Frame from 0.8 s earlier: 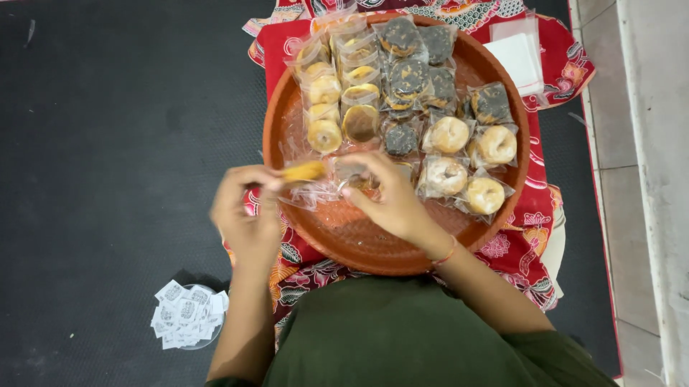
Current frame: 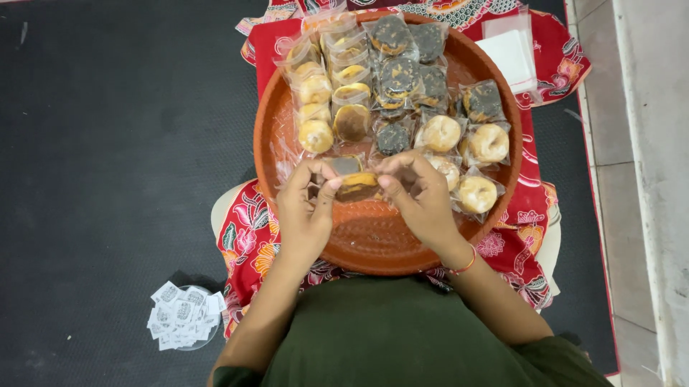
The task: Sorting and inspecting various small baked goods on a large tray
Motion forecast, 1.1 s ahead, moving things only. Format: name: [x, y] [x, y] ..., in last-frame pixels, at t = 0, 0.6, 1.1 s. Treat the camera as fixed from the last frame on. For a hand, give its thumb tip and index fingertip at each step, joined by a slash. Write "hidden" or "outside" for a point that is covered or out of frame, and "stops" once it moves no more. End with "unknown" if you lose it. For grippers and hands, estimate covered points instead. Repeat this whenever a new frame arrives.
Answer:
golden round pastry in clear wrapper: [357, 183] [371, 177] [367, 167]
left hand: [339, 177]/[336, 183] [349, 172]/[349, 175] [351, 173]/[346, 179]
right hand: [381, 176]/[383, 172] [397, 168]/[395, 172] [400, 171]/[398, 174]

